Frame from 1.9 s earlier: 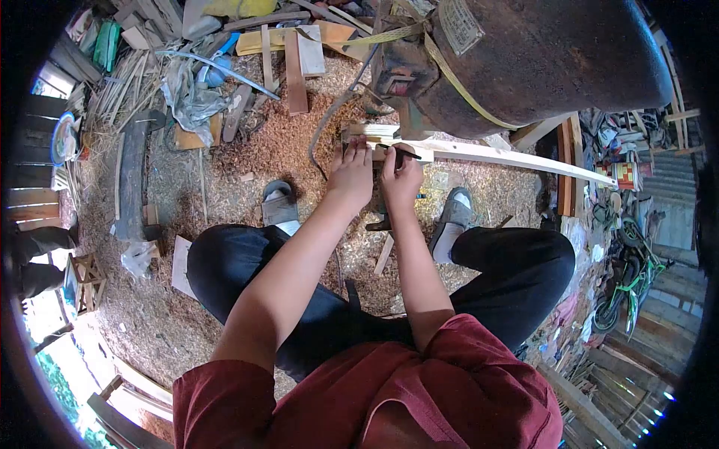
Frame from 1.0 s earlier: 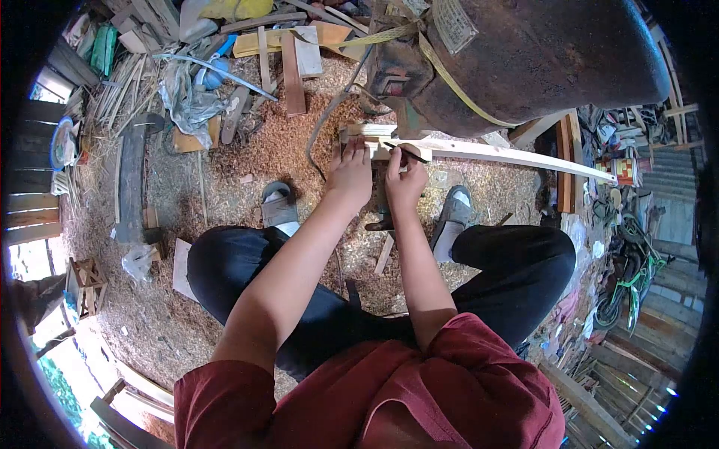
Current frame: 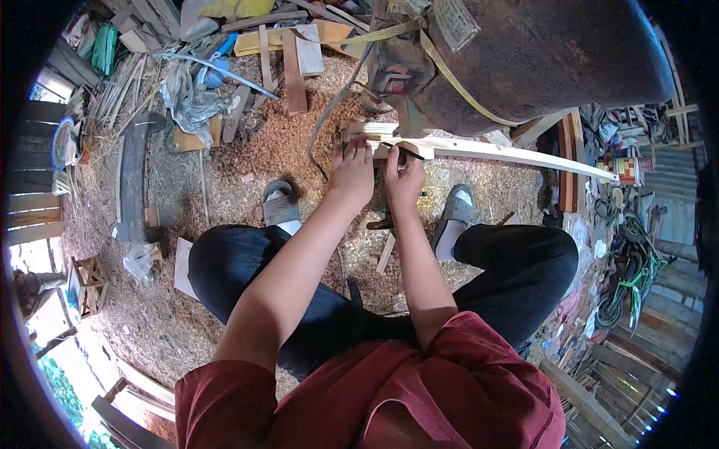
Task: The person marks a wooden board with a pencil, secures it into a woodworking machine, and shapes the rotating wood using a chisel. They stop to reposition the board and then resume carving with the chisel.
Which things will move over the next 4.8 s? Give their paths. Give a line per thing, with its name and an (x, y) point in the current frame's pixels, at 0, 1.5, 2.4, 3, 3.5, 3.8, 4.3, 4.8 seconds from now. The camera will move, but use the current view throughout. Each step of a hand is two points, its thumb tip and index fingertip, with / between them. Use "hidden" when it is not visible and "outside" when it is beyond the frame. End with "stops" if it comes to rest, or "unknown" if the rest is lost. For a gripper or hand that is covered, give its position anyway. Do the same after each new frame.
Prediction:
black pencil: (403, 150) (416, 152) (415, 152) (417, 153) (425, 154) (420, 153) (421, 153) (401, 152)
right hand: (395, 149)/(397, 148) (409, 147)/(412, 146) (407, 148)/(409, 147) (411, 148)/(413, 148) (416, 150)/(419, 149) (413, 149)/(415, 148) (412, 150)/(415, 150) (394, 150)/(397, 147)

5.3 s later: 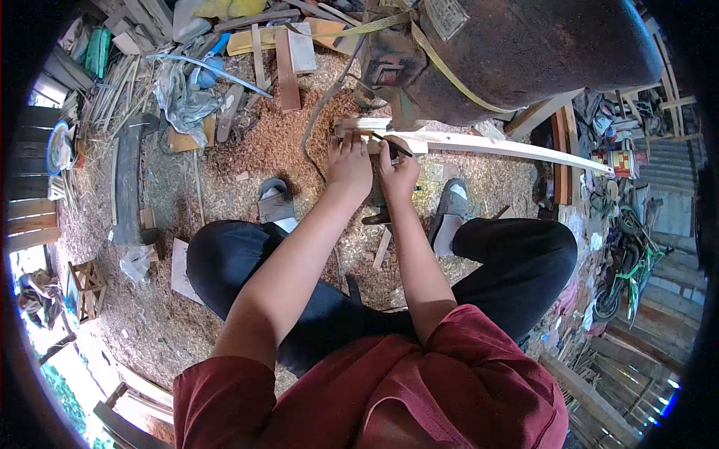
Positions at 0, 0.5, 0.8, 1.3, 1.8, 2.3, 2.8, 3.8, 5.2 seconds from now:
black pencil: (392, 144) (395, 145) (397, 146) (395, 144) (401, 145) (408, 146) (411, 146) (408, 147) (391, 145)
right hand: (385, 143)/(388, 139) (386, 143)/(390, 140) (389, 142)/(392, 140) (388, 142)/(391, 140) (395, 142)/(398, 140) (402, 142)/(404, 140) (403, 142)/(405, 141) (401, 143)/(405, 140) (385, 143)/(387, 139)

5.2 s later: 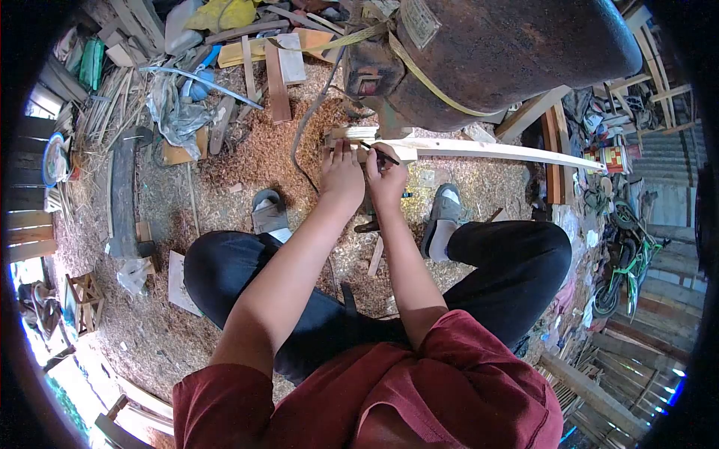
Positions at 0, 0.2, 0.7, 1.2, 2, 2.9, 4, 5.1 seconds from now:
black pencil: (380, 153) (383, 153) (396, 154) (383, 155) (385, 153) (427, 224) hidden hidden
black handwheel with crank: (371, 227) (371, 227) (371, 227) (371, 227) (371, 227) (391, 234) (380, 233) (385, 229)
right hand: (373, 151)/(375, 148) (376, 151)/(378, 148) (388, 151)/(392, 149) (374, 152)/(376, 150) (377, 151)/(380, 150) (426, 218)/(427, 225) (383, 213)/(383, 216) (403, 220)/(384, 224)

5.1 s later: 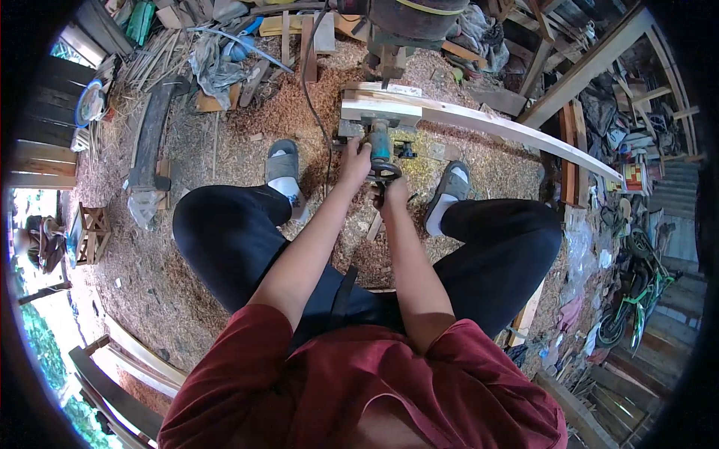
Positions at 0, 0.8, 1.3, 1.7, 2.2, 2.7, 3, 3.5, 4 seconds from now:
green lever with black grip: hidden hidden hidden hidden hidden outside outside outside (576, 1)
left hand: (366, 142)/(358, 138) (370, 144)/(366, 141) (369, 144)/(367, 141) (367, 144)/(366, 141) (451, 92)/(464, 63) (459, 23)/outside (473, 26)/outside (462, 28)/outside (442, 58)/outside
right hand: (404, 173)/(385, 176) (387, 178)/(383, 183) (383, 173)/(378, 176) (382, 174)/(374, 177) (457, 88)/(449, 90) unknown

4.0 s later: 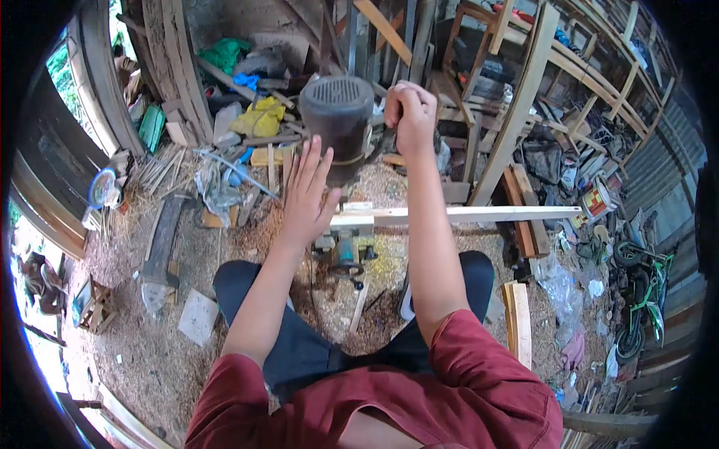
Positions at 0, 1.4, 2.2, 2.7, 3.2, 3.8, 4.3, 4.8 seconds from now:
green lever with black grip: (388, 126) (374, 162) (372, 200) (369, 193) (369, 188) (369, 200) (368, 193) (369, 127)
left hand: (335, 186)/(329, 149) (326, 198)/(323, 164) unknown
right hand: (398, 87)/(393, 109) (401, 139)/(396, 158) (392, 235)/(389, 238) (393, 225)/(387, 234) (406, 206)/(396, 221) (397, 232)/(389, 242) (396, 222)/(388, 235) (427, 108)/(395, 104)

